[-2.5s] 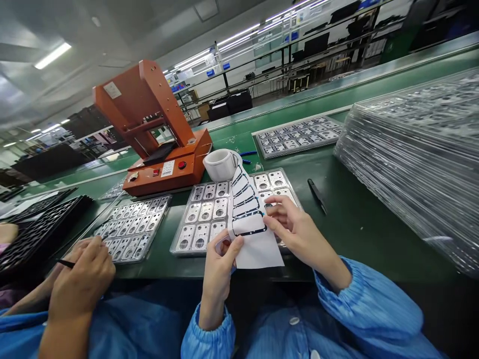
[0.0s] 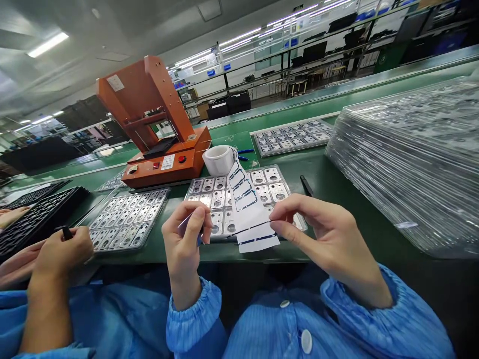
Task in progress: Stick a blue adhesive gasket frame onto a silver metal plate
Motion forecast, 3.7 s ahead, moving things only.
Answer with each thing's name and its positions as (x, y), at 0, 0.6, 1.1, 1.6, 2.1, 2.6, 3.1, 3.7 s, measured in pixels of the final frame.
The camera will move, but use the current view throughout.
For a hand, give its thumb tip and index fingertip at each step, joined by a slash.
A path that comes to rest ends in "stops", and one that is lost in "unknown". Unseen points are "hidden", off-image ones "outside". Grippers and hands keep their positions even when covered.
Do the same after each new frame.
silver metal plate: (199, 236) (213, 251) (213, 232) (211, 222) (210, 223) (211, 220) (211, 216) (251, 219)
blue adhesive gasket frame: (247, 228) (254, 238) (254, 218) (244, 205) (244, 206) (250, 200) (259, 213) (265, 168)
left hand: (204, 209)/(210, 218) (240, 244)/(241, 247) (236, 222)/(237, 230) (233, 209)/(233, 219) (231, 212)/(232, 221) (227, 200)/(233, 197) (194, 191)/(225, 208) (247, 197)/(250, 210)
right hand: (273, 221)/(274, 225) (271, 230)/(268, 235) (286, 206)/(288, 189) (259, 211)/(260, 216) (259, 212)/(260, 218) (274, 210)/(276, 218) (273, 210)/(278, 218) (259, 217)/(260, 184)

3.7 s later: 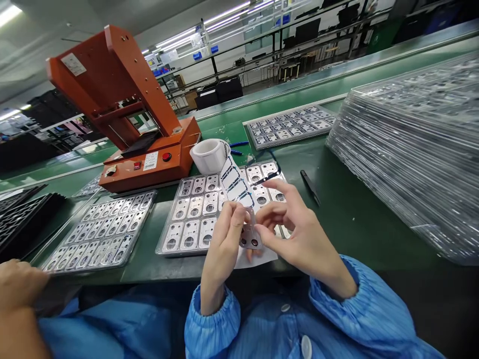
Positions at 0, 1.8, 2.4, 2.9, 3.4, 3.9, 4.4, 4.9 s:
silver metal plate: (249, 233) (254, 244) (253, 255) (242, 239) (235, 236) stops
blue adhesive gasket frame: (263, 170) hidden hidden (243, 214) (240, 234) (242, 237) (240, 236) (237, 238)
left hand: (244, 207)/(248, 220) (269, 275)/(262, 210) (240, 243)/(254, 224) (231, 225)/(248, 220) (222, 222)/(244, 216) (220, 221)/(242, 218) (220, 224)/(238, 222) (219, 226)/(236, 221)

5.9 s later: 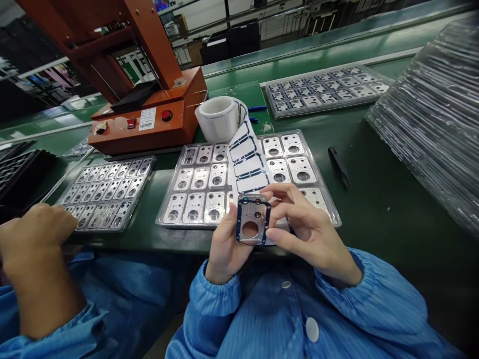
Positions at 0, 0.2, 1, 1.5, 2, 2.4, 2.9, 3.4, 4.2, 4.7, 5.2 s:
right hand: (265, 230)/(271, 236) (264, 229)/(271, 234) (265, 228)/(270, 233) (267, 234)/(273, 238) (272, 240)/(279, 247) (270, 234)/(275, 237) (266, 231)/(271, 234) (266, 228)/(270, 234) (264, 230)/(267, 236) (264, 229)/(267, 235) (266, 236)/(271, 240)

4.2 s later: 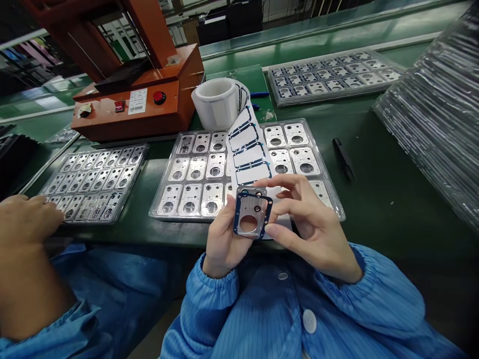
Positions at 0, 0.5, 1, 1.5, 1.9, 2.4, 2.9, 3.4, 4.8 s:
blue adhesive gasket frame: (253, 213) (253, 212) (256, 219) (252, 212) (253, 212) (254, 213) (254, 217) (258, 223) (251, 210)
left hand: (232, 191)/(258, 191) (234, 189)/(263, 182) (233, 191)/(264, 183) (235, 189)/(258, 179) (233, 190)/(260, 180) (232, 191)/(257, 178) (235, 190)/(257, 179) (232, 190)/(253, 181) (229, 189)/(249, 180)
right hand: (266, 224)/(270, 231) (266, 223)/(270, 229) (268, 230)/(274, 235) (266, 222)/(272, 228) (266, 222)/(271, 228) (267, 227)/(272, 231) (270, 232)/(278, 238) (271, 231)/(278, 238) (267, 220)/(268, 225)

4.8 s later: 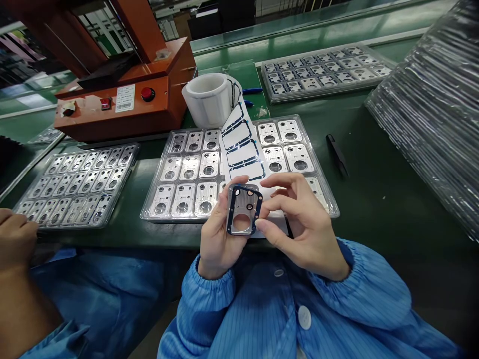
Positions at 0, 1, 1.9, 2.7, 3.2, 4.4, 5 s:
silver metal plate: (242, 210) (243, 210) (243, 210) (255, 191) (252, 192) (243, 199) (239, 197)
blue adhesive gasket frame: (245, 209) (244, 211) (245, 210) (256, 190) (255, 191) (245, 197) (242, 196)
left hand: (223, 189)/(242, 179) (224, 190)/(242, 182) (224, 190)/(242, 182) (245, 203)/(244, 174) (261, 207)/(261, 200) (250, 205)/(246, 213) (250, 206)/(249, 207)
right hand: (261, 220)/(262, 225) (261, 220)/(262, 225) (263, 217)/(263, 222) (271, 203)/(272, 208) (275, 202)/(268, 205) (270, 202)/(261, 210) (265, 190)/(266, 192)

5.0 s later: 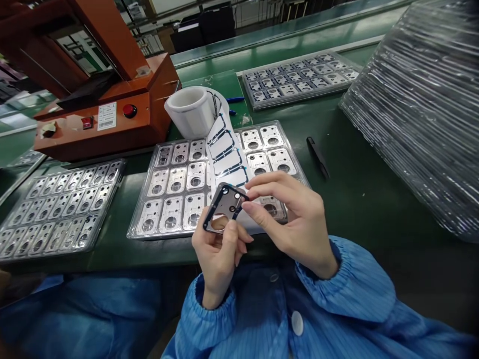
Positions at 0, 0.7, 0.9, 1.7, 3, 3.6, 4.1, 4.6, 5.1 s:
silver metal plate: (224, 208) (225, 209) (225, 209) (225, 211) (227, 223) stops
blue adhesive gasket frame: (225, 207) (225, 208) (226, 208) (225, 210) (227, 221) stops
left hand: (234, 217)/(235, 217) (234, 219)/(237, 218) (233, 219)/(238, 224) (234, 218)/(238, 222) (240, 221)/(244, 231) (238, 217)/(236, 219) (230, 217)/(237, 230) (233, 217)/(235, 224) (232, 218)/(236, 225)
right hand: (246, 201)/(246, 203) (268, 189)/(254, 187) (264, 188)/(250, 188) (242, 206)/(235, 190) (244, 209)/(231, 198) (246, 204)/(232, 204) (252, 212)/(236, 194) (256, 217)/(240, 203) (255, 206)/(245, 193)

